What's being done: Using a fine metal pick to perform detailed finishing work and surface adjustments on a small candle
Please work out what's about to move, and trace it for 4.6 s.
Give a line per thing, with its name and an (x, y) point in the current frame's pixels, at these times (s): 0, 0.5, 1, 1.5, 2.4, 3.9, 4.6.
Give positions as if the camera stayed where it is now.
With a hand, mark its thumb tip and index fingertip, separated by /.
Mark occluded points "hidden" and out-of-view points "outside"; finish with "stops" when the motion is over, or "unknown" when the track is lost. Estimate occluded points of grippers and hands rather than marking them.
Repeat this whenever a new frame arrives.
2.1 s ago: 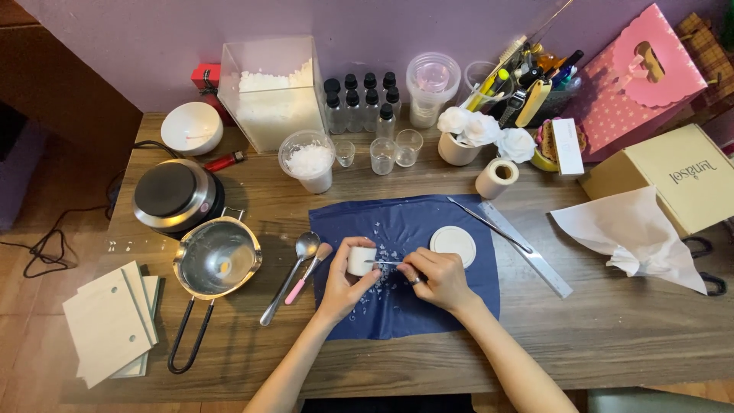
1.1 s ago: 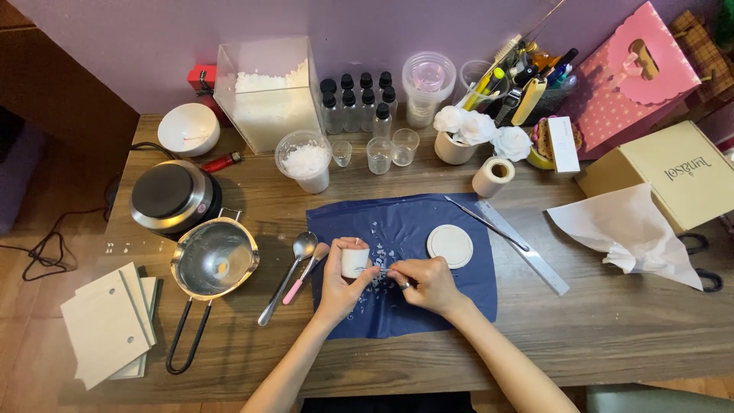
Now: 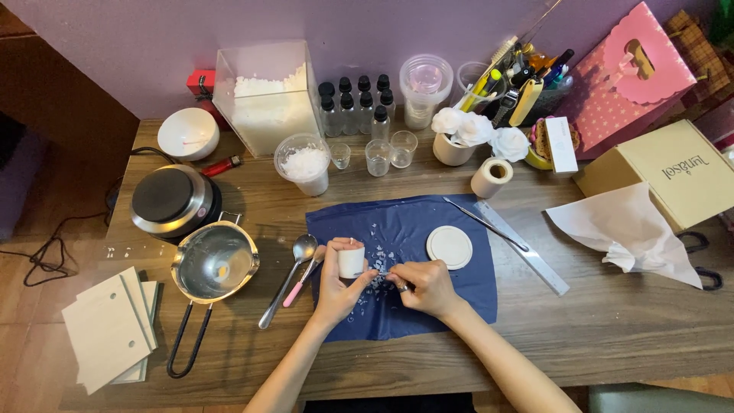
right hand: (387, 272)/(392, 280) (387, 272)/(392, 280) (388, 273)/(391, 278) (388, 270)/(392, 275) (396, 264)/(406, 271) (387, 270)/(397, 276) (387, 270)/(400, 279)

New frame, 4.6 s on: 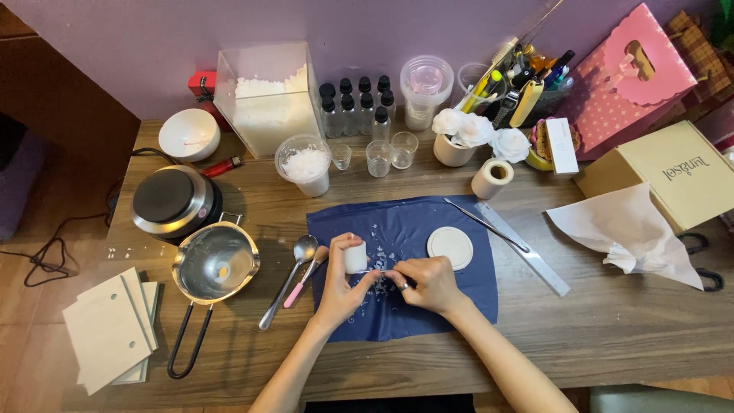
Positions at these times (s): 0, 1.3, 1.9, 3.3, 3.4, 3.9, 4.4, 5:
small white candle: (356, 257) (357, 259) (359, 262) (360, 268) (359, 268) (359, 270) (361, 274) (352, 252)
left hand: (381, 269)/(361, 247) (388, 281)/(362, 250) (387, 278)/(361, 256) (382, 272)/(364, 260) (382, 270)/(364, 260) (382, 270)/(365, 264) (385, 267)/(370, 270) (354, 262)/(353, 240)

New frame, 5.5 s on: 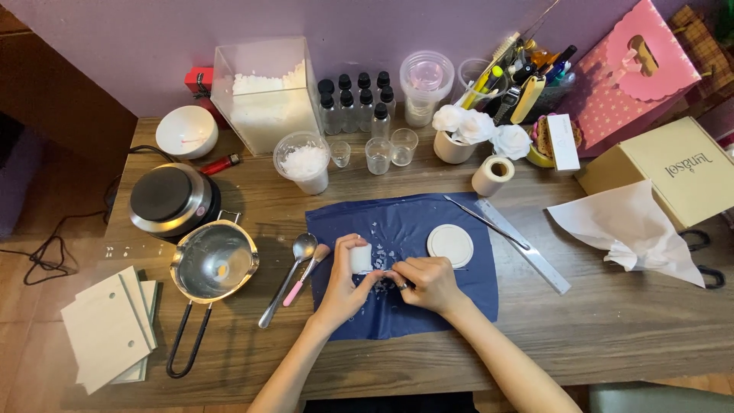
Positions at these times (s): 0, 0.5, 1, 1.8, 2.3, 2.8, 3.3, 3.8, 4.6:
fine metal pick: (389, 271) (389, 272) (388, 270) (393, 254) (388, 259) (387, 266) (383, 275) stops
left hand: (381, 268)/(365, 247) (387, 272)/(365, 250) (378, 263)/(365, 259) (354, 255)/(329, 224) (369, 261)/(355, 235) (381, 270)/(365, 230) (387, 278)/(365, 241) (386, 277)/(365, 252) (386, 274)/(370, 256)
right hand: (391, 269)/(397, 275) (391, 271)/(399, 280) (388, 269)/(397, 277) (396, 254)/(397, 260) (394, 259)/(394, 262) (391, 266)/(389, 266) (390, 273)/(388, 275) stops

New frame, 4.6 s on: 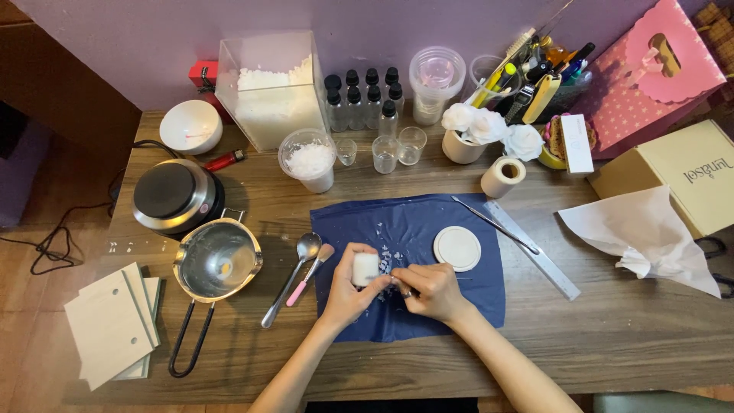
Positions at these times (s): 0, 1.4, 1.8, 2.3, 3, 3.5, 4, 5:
left hand: (391, 276)/(375, 257) (393, 280)/(370, 250) (391, 281)/(370, 256) (394, 283)/(375, 264) (388, 270)/(379, 269) (392, 286)/(372, 254) (391, 280)/(379, 264) (390, 277)/(380, 272)
right hand: (394, 277)/(393, 279) (390, 280)/(389, 284) (391, 281)/(392, 292) (400, 285)/(402, 292) (414, 277)/(392, 269) (390, 283)/(399, 293) (389, 285)/(395, 293) (392, 281)/(404, 291)

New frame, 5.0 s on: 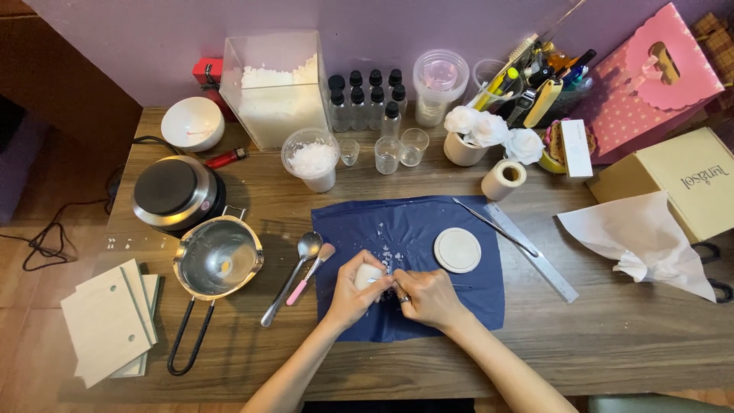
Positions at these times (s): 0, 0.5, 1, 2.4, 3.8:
left hand: (393, 278)/(383, 272) (394, 277)/(384, 277) (362, 259)/(369, 250) (374, 261)/(378, 246) (402, 286)/(387, 260)
right hand: (395, 282)/(406, 293) (397, 276)/(411, 286) (393, 273)/(424, 282) (408, 267)/(387, 253) (400, 263)/(410, 273)

